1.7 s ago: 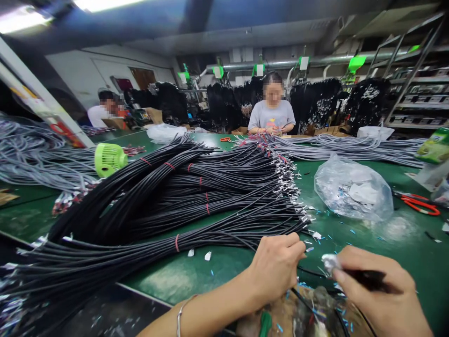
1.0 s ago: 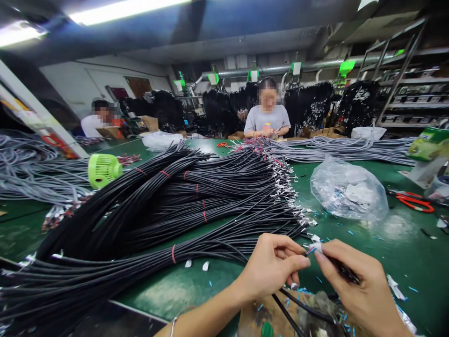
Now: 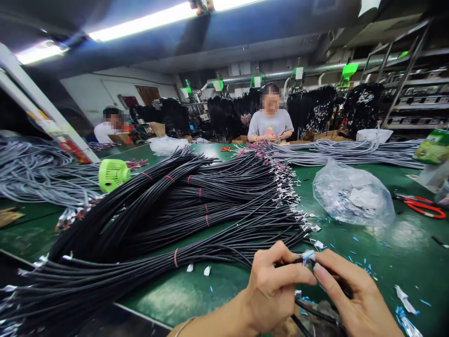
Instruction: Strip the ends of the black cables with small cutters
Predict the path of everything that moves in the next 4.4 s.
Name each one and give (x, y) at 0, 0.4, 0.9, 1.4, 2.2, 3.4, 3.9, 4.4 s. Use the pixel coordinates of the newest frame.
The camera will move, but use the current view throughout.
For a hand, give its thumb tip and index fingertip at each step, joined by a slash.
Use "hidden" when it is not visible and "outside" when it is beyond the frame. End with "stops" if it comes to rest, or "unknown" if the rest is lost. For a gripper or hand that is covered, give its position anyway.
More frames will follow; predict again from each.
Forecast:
small dark cutters: (342, 284) (341, 283) (344, 280) (347, 272) (364, 259) (347, 265) (345, 265) (360, 267)
black cable pair: (298, 312) (297, 313) (284, 315) (285, 315) (289, 314) (295, 307) (293, 311) (291, 316)
left hand: (295, 270)/(316, 283) (293, 270)/(316, 283) (300, 256)/(301, 261) (310, 266)/(309, 270) (308, 265)/(311, 279) (307, 266)/(307, 275) (307, 264)/(312, 274) (309, 266)/(311, 274)
right hand: (315, 272)/(304, 258) (312, 269)/(303, 257) (318, 266)/(310, 255) (316, 263)/(322, 271) (350, 247)/(354, 253) (317, 261)/(323, 276) (317, 254)/(320, 272) (326, 254)/(330, 265)

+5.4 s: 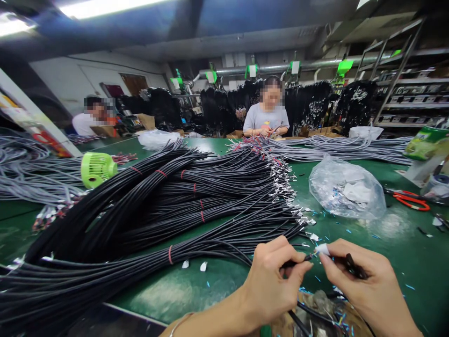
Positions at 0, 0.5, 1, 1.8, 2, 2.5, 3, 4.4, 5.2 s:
small dark cutters: (352, 268) (347, 271) (353, 267) (349, 268) (341, 279) (339, 272) (339, 263) (338, 275) (339, 276)
black cable pair: (295, 312) (291, 313) (291, 313) (279, 295) (284, 295) (288, 294) (294, 285) (292, 302) (293, 303)
left hand: (308, 263)/(307, 269) (306, 259)/(303, 269) (307, 262)/(304, 270) (313, 255)/(303, 263) (318, 261)/(299, 261) (319, 264)/(297, 261) (295, 252)/(299, 262) (286, 253)/(298, 264) (292, 266)/(300, 260)
right hand: (321, 256)/(323, 267) (319, 259)/(316, 260) (321, 256)/(318, 245) (323, 256)/(320, 243) (317, 262)/(316, 258) (315, 257)/(310, 253) (309, 252)/(313, 283) (314, 265)/(305, 255) (311, 267)/(301, 252)

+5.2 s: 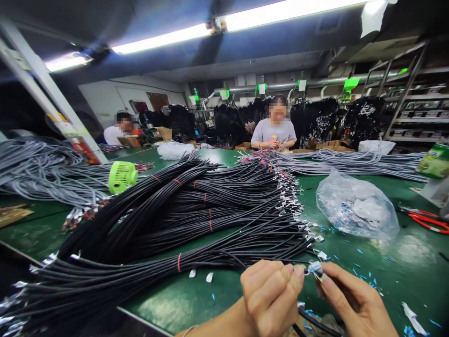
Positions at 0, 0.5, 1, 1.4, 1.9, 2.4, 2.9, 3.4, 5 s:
small dark cutters: (347, 297) (353, 295) (354, 296) (356, 297) (367, 299) (356, 294) (354, 283) (342, 274) hidden
black cable pair: (300, 321) (308, 267) (294, 331) (298, 332) (289, 330) (290, 332) (298, 332) (299, 319) (294, 323)
left hand: (298, 280)/(306, 275) (302, 269)/(311, 275) (305, 270)/(309, 272) (305, 271)/(310, 275) (308, 268)/(309, 282) (309, 269)/(309, 281) (312, 275)/(312, 280) (313, 279)/(311, 285) (308, 265)/(311, 294)
right hand: (318, 285)/(308, 269) (327, 280)/(320, 270) (325, 280)/(323, 271) (325, 280)/(323, 271) (330, 282)/(330, 269) (323, 279)/(326, 282) (323, 270)/(328, 280) (317, 271)/(320, 275) unknown

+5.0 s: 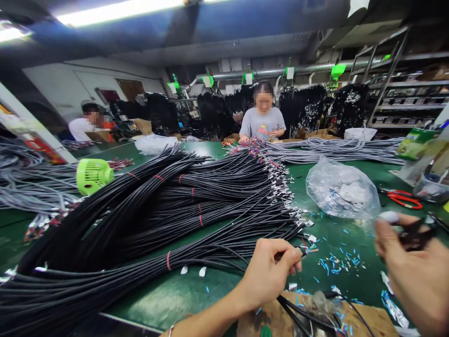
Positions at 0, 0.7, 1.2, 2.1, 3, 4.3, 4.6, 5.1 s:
small dark cutters: hidden (349, 266) (342, 268) (355, 262) (351, 273) (335, 252) (310, 280) (344, 273)
single black cable: hidden hidden hidden hidden hidden (293, 249) (280, 284) (284, 312)
left hand: (299, 249)/(302, 276) (303, 256)/(303, 263) (304, 255)/(303, 262) (300, 251)/(302, 277) (300, 250)/(301, 268) (289, 247)/(292, 248) (289, 236)/(291, 231) (298, 251)/(301, 251)

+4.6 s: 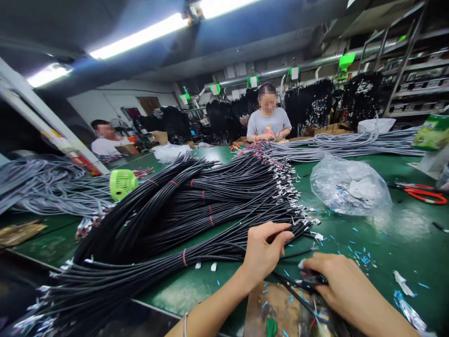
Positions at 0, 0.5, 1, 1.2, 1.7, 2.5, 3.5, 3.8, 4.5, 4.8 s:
small dark cutters: (314, 277) (342, 269) (330, 254) (334, 264) (341, 273) (335, 269) (333, 276) (334, 278) (333, 270) (334, 268)
single black cable: (282, 280) (284, 305) (283, 305) (283, 305) (286, 301) (278, 304) (282, 293) (282, 293) (285, 297) (284, 296)
left hand: (291, 234)/(293, 229) (297, 247)/(301, 248) (293, 246)/(300, 262) (293, 246)/(299, 264) (293, 242)/(297, 247) (290, 239)/(297, 259) (300, 246)/(295, 253) (297, 240)/(284, 247) (299, 249)/(289, 256) (298, 250)/(299, 257)
right hand: (323, 276)/(308, 281) (318, 255)/(311, 247) (313, 252)/(311, 230) (314, 256)/(308, 241) (316, 263)/(309, 249) (313, 258)/(305, 246) (307, 265)/(301, 247) (310, 266)/(305, 243) (307, 257)/(300, 248) (309, 258)/(303, 250)

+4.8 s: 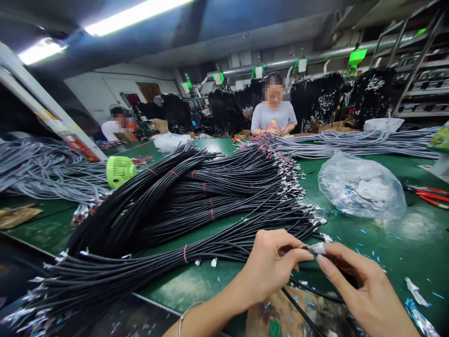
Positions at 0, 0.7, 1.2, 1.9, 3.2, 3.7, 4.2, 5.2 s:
small dark cutters: (350, 275) (362, 284) (371, 282) (366, 258) (354, 254) (372, 258) (362, 273) (354, 277)
single black cable: (293, 301) (284, 311) (313, 320) (315, 327) (312, 325) (301, 307) (299, 313) (303, 316)
left hand: (309, 253)/(310, 260) (326, 265)/(321, 283) (328, 256)/(316, 266) (317, 252)/(316, 262) (313, 259)/(314, 266) (313, 245)/(314, 249) (314, 249)/(319, 252) (303, 262)/(324, 273)
right hand: (321, 262)/(314, 252) (332, 266)/(329, 263) (331, 259)/(341, 263) (330, 249)/(342, 254) (326, 254)/(331, 268) (331, 253)/(334, 260) (330, 254)/(328, 257) (323, 262)/(309, 250)

